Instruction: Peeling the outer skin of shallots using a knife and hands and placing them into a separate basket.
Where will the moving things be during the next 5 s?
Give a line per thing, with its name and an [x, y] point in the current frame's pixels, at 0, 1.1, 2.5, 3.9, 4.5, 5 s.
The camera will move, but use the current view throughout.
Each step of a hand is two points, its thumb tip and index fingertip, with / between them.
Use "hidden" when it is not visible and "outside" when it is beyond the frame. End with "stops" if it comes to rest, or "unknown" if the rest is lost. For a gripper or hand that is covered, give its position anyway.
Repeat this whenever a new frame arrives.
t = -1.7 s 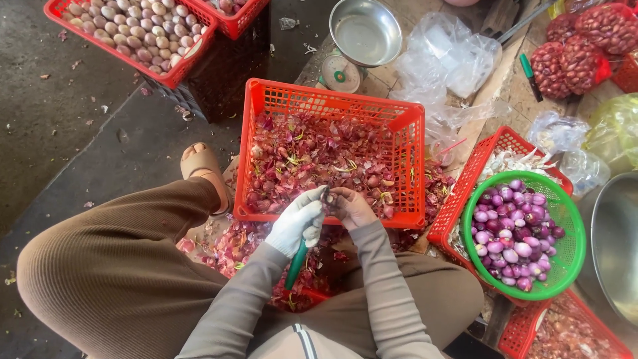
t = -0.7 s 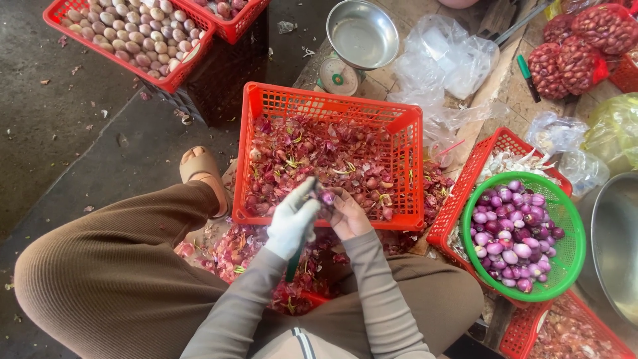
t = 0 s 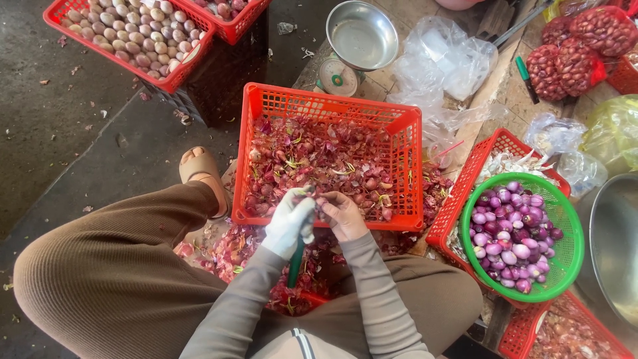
green-handled knife: [298, 249] [298, 254] [299, 250] [297, 246] [292, 242] [284, 240]
small purple shallot: [320, 202] [329, 196] [331, 194] hidden hidden hidden
left hand: [311, 199]/[309, 187] [327, 218]/[323, 185] [315, 204]/[311, 178] [312, 202]/[301, 177] [299, 196]/[293, 171] [285, 188]/[273, 167]
right hand: [322, 203]/[322, 193] [334, 193]/[334, 188] [334, 196]/[333, 183] [339, 188]/[339, 169] [346, 183]/[340, 175] [340, 187]/[340, 179]

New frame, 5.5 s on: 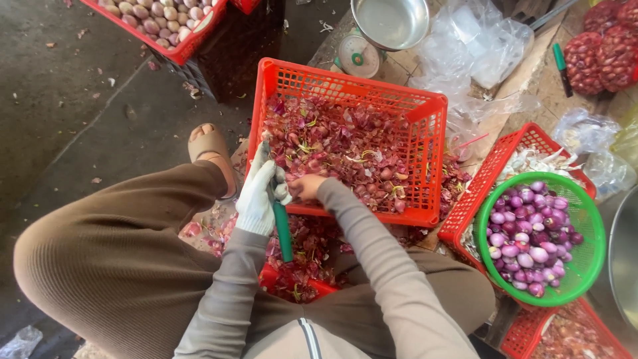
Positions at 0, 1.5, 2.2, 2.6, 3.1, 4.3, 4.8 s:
green-handled knife: [280, 217] [300, 240] [305, 231] [327, 207] [297, 230] [302, 234] [306, 237]
left hand: [271, 162]/[259, 142] [329, 200]/[330, 173] [334, 199]/[332, 183] [340, 210]/[338, 173] [307, 178]/[301, 158] [314, 184]/[313, 165] [323, 192]/[323, 168]
right hand: [300, 199]/[288, 191] [337, 188]/[339, 173] [337, 185]/[331, 176] [347, 179]/[345, 169] [348, 181]/[341, 170] [345, 188]/[345, 168] [343, 185]/[339, 168]

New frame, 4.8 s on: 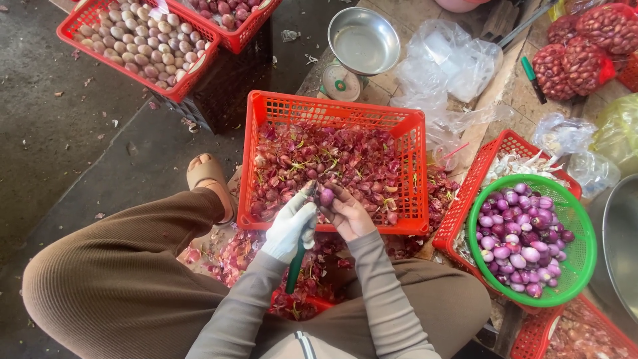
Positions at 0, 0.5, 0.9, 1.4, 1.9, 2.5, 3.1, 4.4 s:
green-handled knife: [299, 251] [297, 250] [297, 253] [299, 251] [298, 255] [304, 259] [304, 248] [250, 216]
purple shallot: [326, 196] [332, 196] [331, 197] [329, 202] [339, 199] [341, 200] hidden hidden
left hand: [312, 206]/[312, 184] [310, 204]/[302, 174] [308, 206]/[311, 181] [306, 201]/[304, 179] [321, 213]/[310, 174] [328, 217]/[330, 188] [322, 208]/[304, 174] [225, 173]/[214, 161]
right hand: [334, 199]/[329, 183] [336, 198]/[332, 185] [338, 197]/[330, 183] [337, 202]/[329, 185] [350, 197]/[339, 184] [352, 197]/[342, 187] [438, 201]/[440, 196] [269, 206]/[265, 188]

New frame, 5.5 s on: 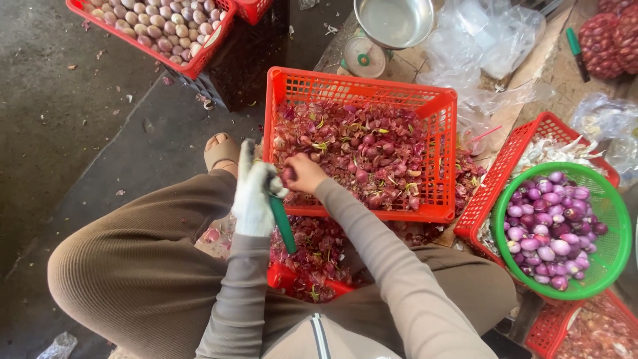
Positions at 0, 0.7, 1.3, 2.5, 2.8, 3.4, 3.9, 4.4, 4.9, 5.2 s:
green-handled knife: [276, 207] [326, 235] [318, 248] [336, 207] [308, 230] [318, 244] [315, 241] [313, 235] [313, 248] [315, 238]
round purple shallot: [289, 174] [361, 177] [351, 185] [354, 185] [348, 183] [351, 181] [346, 183] [343, 185] [349, 182] [353, 181]
left hand: [270, 166]/[247, 142] [346, 206]/[345, 173] [342, 194]/[338, 187] [347, 210]/[349, 178] [320, 179]/[312, 158] [338, 193]/[334, 166] [343, 205]/[339, 170] [315, 177]/[313, 176] [340, 194]/[336, 170] [315, 181]/[307, 164]
right hand: [289, 184]/[285, 165] [361, 185]/[362, 168] [348, 196]/[353, 179] [356, 183]/[358, 174] [358, 183]/[359, 173] [358, 180]/[358, 173] [353, 184]/[352, 165] [351, 189]/[345, 169] [346, 191]/[349, 168] [358, 186]/[355, 167]

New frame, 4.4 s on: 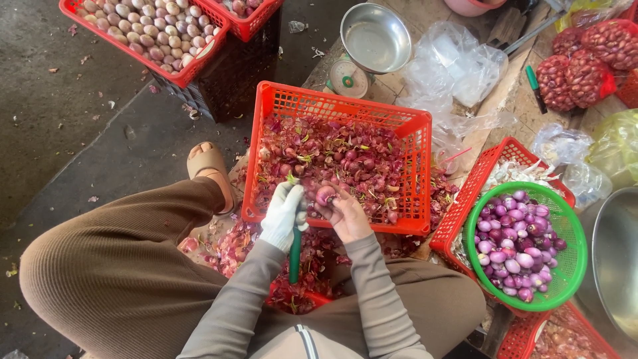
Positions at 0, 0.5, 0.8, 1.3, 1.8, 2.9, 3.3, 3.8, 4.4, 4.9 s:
green-handled knife: [296, 242] [295, 255] [298, 246] [297, 255] [296, 244] [304, 242] [286, 236] [279, 232] [298, 234] [290, 247]
round purple shallot: [325, 195] [330, 193] [334, 192] [333, 189] [334, 187] [339, 190] [336, 195] hidden hidden [331, 217]
sprouted purple shallot: hidden hidden hidden hidden hidden hidden hidden [290, 181] [326, 191] [318, 196]
left hand: [299, 186]/[297, 185] [322, 202]/[319, 180] [298, 190]/[291, 175] [321, 204]/[318, 179] [305, 193]/[298, 169] [323, 211]/[323, 181] [289, 184]/[273, 168] [278, 181]/[264, 164] [316, 211]/[314, 179] [312, 201]/[313, 188]
right hand: [333, 199]/[327, 181] [328, 201]/[331, 180] [339, 196]/[336, 179] [329, 198]/[338, 184] [342, 190]/[340, 174] [338, 194]/[342, 182] [352, 188]/[341, 181] [287, 190]/[296, 177] [323, 202]/[321, 180] [322, 198]/[317, 178]

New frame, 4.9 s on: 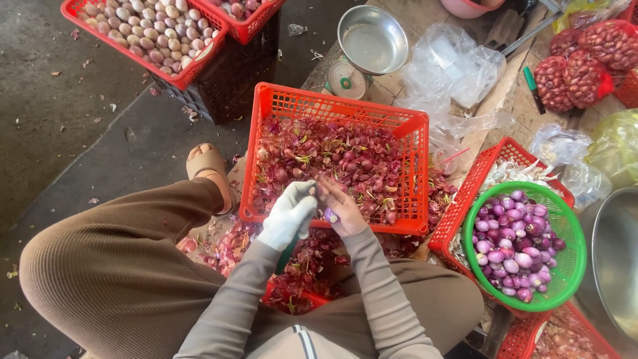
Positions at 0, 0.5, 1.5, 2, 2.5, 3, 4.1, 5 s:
round purple shallot: [332, 214] [336, 215] [341, 216] [339, 215] [332, 216] [343, 215] [344, 218] [349, 217]
sprouted purple shallot: [319, 193] [329, 188] [333, 194] [335, 188] [322, 195] [336, 192] [333, 194] [340, 194]
left hand: [313, 198]/[314, 186] [316, 199]/[306, 168] [320, 208]/[319, 178] [331, 215]/[325, 175] [306, 190]/[302, 177] [316, 206]/[313, 175] [315, 202]/[317, 179] [317, 205]/[318, 177]
right hand: [323, 196]/[318, 176] [335, 191]/[335, 180] [339, 193]/[336, 180] [339, 192]/[341, 182] [330, 196]/[329, 182] [337, 192]/[336, 176] [331, 204]/[334, 179] [337, 204]/[342, 184]

